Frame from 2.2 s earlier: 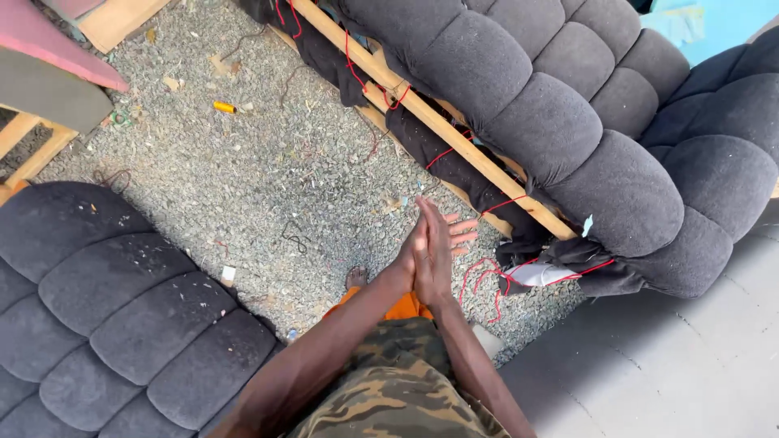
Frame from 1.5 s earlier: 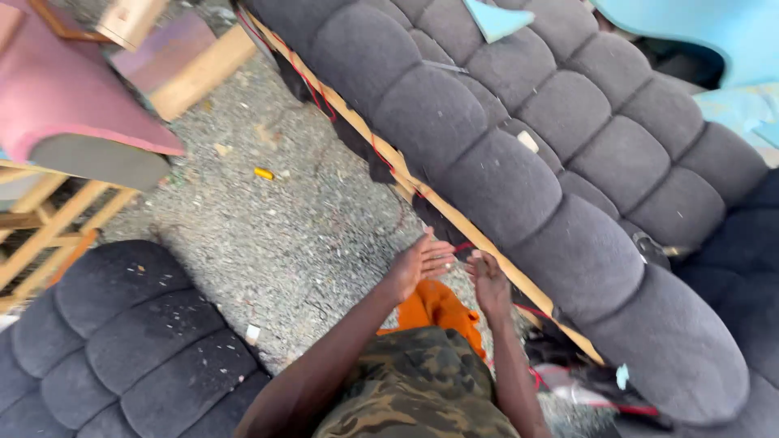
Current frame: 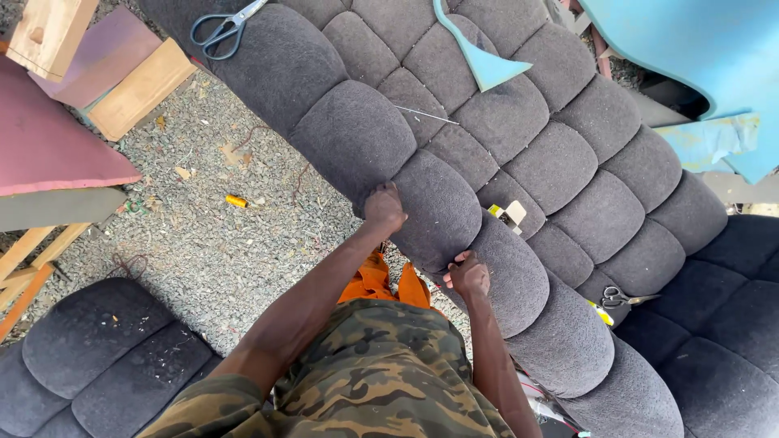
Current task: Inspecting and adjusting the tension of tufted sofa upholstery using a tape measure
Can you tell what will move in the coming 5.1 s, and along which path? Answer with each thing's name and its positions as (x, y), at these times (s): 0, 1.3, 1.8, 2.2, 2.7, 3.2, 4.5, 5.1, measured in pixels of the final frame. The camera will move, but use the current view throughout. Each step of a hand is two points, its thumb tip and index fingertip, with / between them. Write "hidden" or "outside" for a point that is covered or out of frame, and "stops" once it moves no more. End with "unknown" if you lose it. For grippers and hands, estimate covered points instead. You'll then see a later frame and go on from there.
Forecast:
left hand: (409, 217)/(392, 191) (386, 204)/(382, 199) (384, 205)/(380, 197) (381, 212)/(376, 189) (359, 199)/(356, 178) (365, 219)/(361, 173) (385, 195)/(380, 185) (383, 202)/(379, 185)
right hand: (450, 266)/(456, 263) (455, 261)/(461, 257) (453, 264)/(458, 259) (452, 264)/(457, 258) (441, 253)/(439, 250) (439, 250)/(444, 244) (445, 265)/(460, 255) (442, 269)/(461, 254)

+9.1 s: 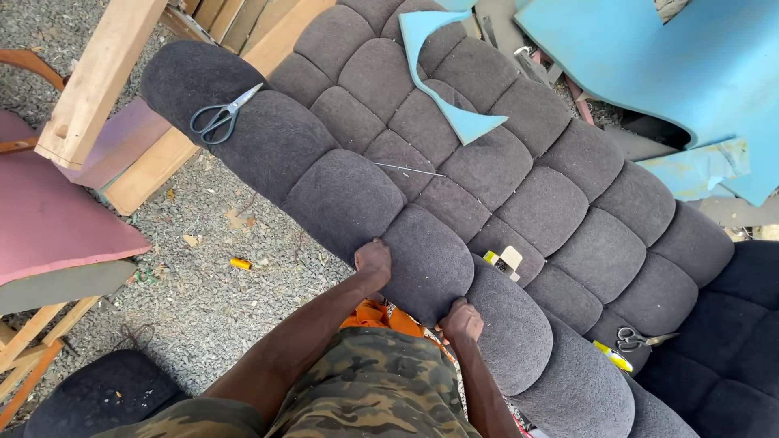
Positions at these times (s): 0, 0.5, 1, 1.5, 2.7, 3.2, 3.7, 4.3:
left hand: (381, 261)/(373, 248) (381, 266)/(374, 246) (378, 266)/(374, 246) (380, 263)/(375, 245) (377, 265)/(374, 252) (377, 265)/(372, 253) (374, 268)/(371, 253) (359, 276)/(354, 247)
right hand: (448, 321)/(459, 310) (448, 321)/(458, 311) (448, 321)/(459, 311) (449, 321)/(459, 311) (449, 321)/(457, 312) (448, 323)/(456, 314) (444, 318)/(452, 312) (430, 299)/(430, 297)

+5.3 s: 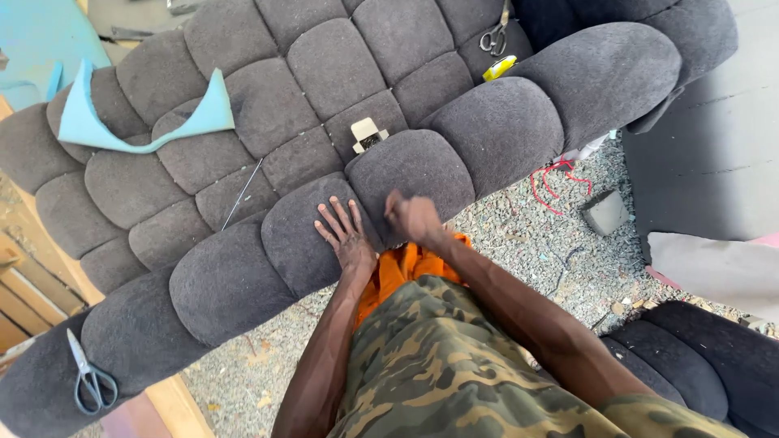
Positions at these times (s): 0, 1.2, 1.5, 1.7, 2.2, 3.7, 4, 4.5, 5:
red tufting string: hidden hidden (528, 174) (528, 174) (528, 174) (533, 193) (532, 185) hidden hidden
red tufting string: hidden hidden (492, 204) (487, 207) (474, 215) (512, 224) (495, 218) hidden hidden
left hand: (374, 255)/(350, 203) (444, 243)/(413, 209) (433, 244)/(407, 210) (433, 243)/(403, 207) (446, 250)/(424, 210) (519, 223)/(506, 216) (500, 214)/(491, 209) (455, 139)/(426, 135) (447, 134)/(424, 126)
right hand: (389, 217)/(395, 219) (466, 211)/(455, 183) (473, 220)/(461, 209) (484, 226)/(483, 214) (515, 270)/(522, 267) (601, 240)/(594, 241) (577, 219)/(571, 220) (545, 113)/(544, 110) outside

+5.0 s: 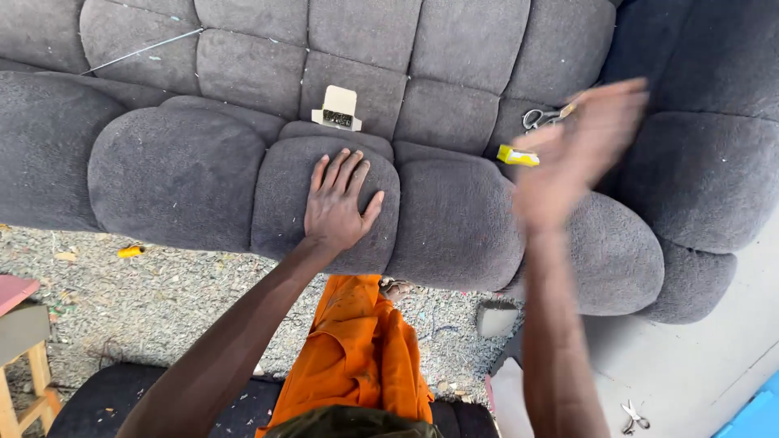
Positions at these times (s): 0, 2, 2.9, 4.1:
right hand: (580, 120)/(625, 97) (570, 223)/(598, 198) (595, 226)/(610, 209) (594, 223)/(609, 211)

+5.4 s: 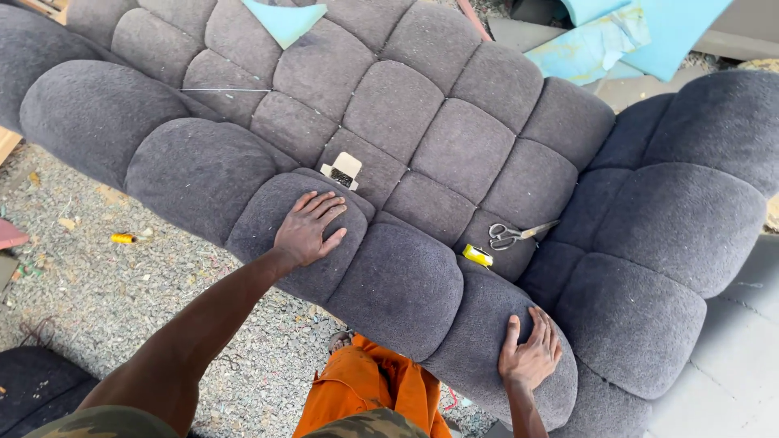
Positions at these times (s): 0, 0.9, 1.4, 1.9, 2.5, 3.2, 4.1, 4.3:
left hand: (345, 231)/(346, 205) (347, 226)/(347, 207) (348, 228)/(346, 207) (345, 228)/(344, 205) (341, 227)/(339, 202) (203, 167)/(203, 142) (248, 270)/(267, 189) (244, 268)/(265, 190)
right hand: (515, 317)/(531, 308) (515, 315)/(531, 308) (515, 315)/(531, 309) (486, 293)/(503, 292) (368, 246)/(395, 237) (366, 243)/(391, 237) outside (316, 421)/(322, 419)

